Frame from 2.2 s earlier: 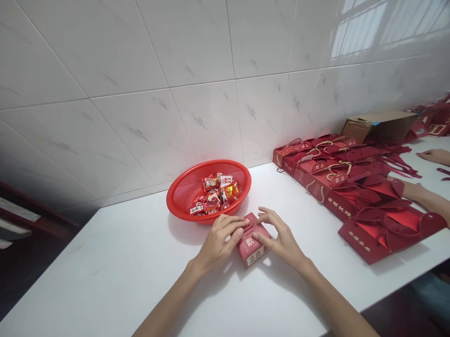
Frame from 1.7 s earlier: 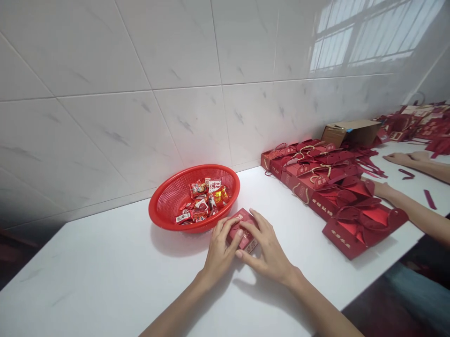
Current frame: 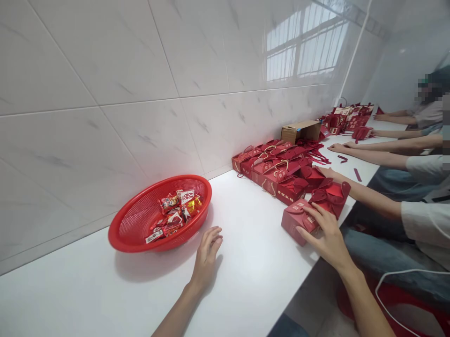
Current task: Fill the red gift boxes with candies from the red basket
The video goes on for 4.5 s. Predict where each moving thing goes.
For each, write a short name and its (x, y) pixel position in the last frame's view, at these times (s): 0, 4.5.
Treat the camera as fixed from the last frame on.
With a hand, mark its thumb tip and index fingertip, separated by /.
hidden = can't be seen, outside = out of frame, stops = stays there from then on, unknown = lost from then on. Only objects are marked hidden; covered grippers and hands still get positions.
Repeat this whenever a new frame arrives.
red gift box with folded lid: (300, 221) (308, 212)
left hand: (218, 237)/(223, 231) (167, 277)/(189, 262)

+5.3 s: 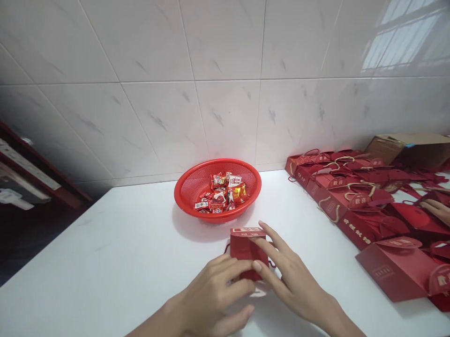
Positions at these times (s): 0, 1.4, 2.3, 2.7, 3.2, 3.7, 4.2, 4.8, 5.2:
red gift box with cord handles: (248, 251) (239, 258) (238, 257) (238, 257) (234, 254) stops
gold-wrapped candy: (239, 192) (239, 192) (239, 192) (239, 192) (239, 192) (239, 192) (231, 190) (231, 184) (210, 170)
left hand: (249, 297)/(257, 294) (236, 279)/(233, 236) (231, 286)/(230, 225) (231, 296)/(228, 217) (221, 236)/(230, 216) (240, 195)/(240, 182) (231, 197)/(233, 191) (233, 188)/(228, 189) (210, 174)/(209, 176)
right hand: (257, 261)/(249, 239) (249, 262)/(238, 229) (268, 244)/(257, 223) (265, 246)/(254, 224) (258, 210)/(252, 203) (241, 175)/(237, 173) (237, 181)/(236, 177) stops

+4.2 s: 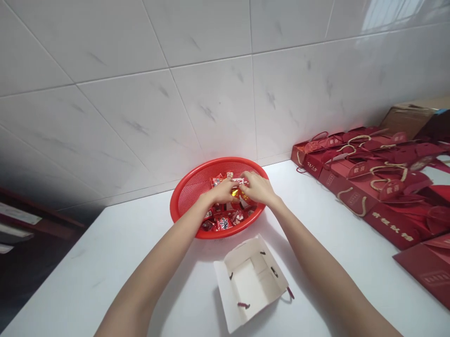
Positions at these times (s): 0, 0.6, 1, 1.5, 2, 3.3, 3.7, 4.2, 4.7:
gold-wrapped candy: (236, 194) (234, 188) (208, 176) (206, 190) stops
left hand: (237, 202)/(238, 194) (237, 192)/(232, 194) (209, 180)/(209, 181) (231, 207)/(236, 204) (230, 216)/(231, 206) (236, 224)/(238, 214) (233, 215)/(239, 204) (232, 175)/(233, 171) (238, 172)/(238, 169)
right hand: (242, 184)/(240, 178) (243, 185)/(241, 181) (244, 185)/(240, 180) (244, 185)/(241, 180) (243, 187)/(240, 182) (242, 188)/(241, 187) (241, 179)/(243, 180) (240, 171)/(241, 171) (235, 181)/(236, 173)

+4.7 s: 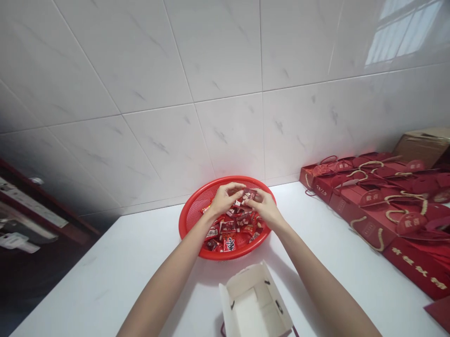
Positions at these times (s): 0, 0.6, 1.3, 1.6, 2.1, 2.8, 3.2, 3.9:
white and red snack packet: (239, 200) (242, 202) (239, 182) (253, 182) (260, 181) (252, 190) (251, 215) (251, 256)
dark red candy packet: (250, 196) (260, 189) (258, 188) (265, 185) (271, 180) (269, 189) (270, 209) (267, 249)
left hand: (246, 192)/(246, 189) (243, 206)/(244, 200) (236, 186)/(234, 182) (240, 189)/(247, 184) (254, 197)/(248, 199) (241, 198)/(232, 203) (234, 224)/(232, 220) (242, 254)/(246, 253)
right hand: (243, 201)/(244, 193) (254, 191)/(257, 188) (252, 190)/(253, 185) (259, 186)/(261, 183) (266, 181)/(267, 180) (263, 192)/(262, 187) (260, 217)/(256, 202) (257, 265)/(252, 242)

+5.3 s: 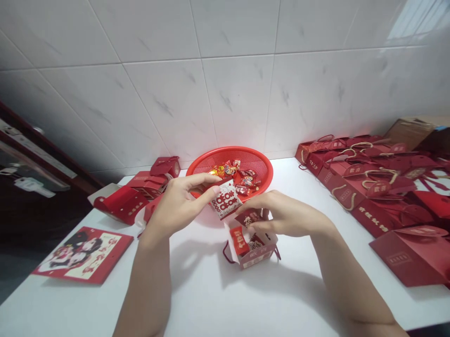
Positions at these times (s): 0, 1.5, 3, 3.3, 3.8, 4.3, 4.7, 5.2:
red gift box with cord handles: (250, 240) (247, 253) (250, 237) (248, 235) (248, 235) (247, 235) (249, 236) (252, 236)
white and red snack packet: (226, 199) (246, 238) (248, 240) (241, 239) (241, 237) (241, 239) (249, 236) (249, 236)
left hand: (222, 187)/(222, 182) (235, 235)/(255, 234) (237, 217)/(245, 218) (236, 218)/(247, 211) (236, 219)/(247, 216) (235, 217)/(247, 215) (235, 215)/(241, 218) (245, 224)/(250, 212)
right hand: (251, 227)/(239, 227) (260, 225)/(254, 226) (263, 231)/(260, 244) (263, 245)/(265, 256) (259, 249)/(259, 256) (254, 243)/(253, 247) (265, 233)/(253, 236) (277, 225)/(267, 219)

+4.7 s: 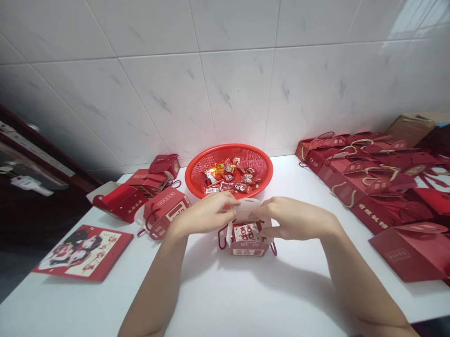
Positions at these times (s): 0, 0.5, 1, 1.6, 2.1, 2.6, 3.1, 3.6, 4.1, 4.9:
red gift box with cord handles: (249, 233) (252, 234) (260, 231) (260, 233) (257, 233) (260, 235) (256, 232) (261, 237) (280, 227) (295, 206)
left hand: (235, 212)/(241, 215) (245, 221)/(250, 209) (264, 219)/(265, 202) (260, 219)/(253, 214) (249, 220)/(256, 224) (251, 222)/(253, 221) (249, 222)/(239, 210) (250, 223)/(249, 206) (281, 191)/(275, 182) (289, 206)/(284, 178)
right hand: (264, 230)/(252, 233) (277, 222)/(267, 216) (264, 222)/(266, 222) (273, 236)/(259, 222) (268, 225)/(259, 220) (271, 216)/(268, 209) (274, 226)/(276, 230) (283, 213)/(280, 213) (278, 199)/(280, 194) (300, 184)/(299, 173)

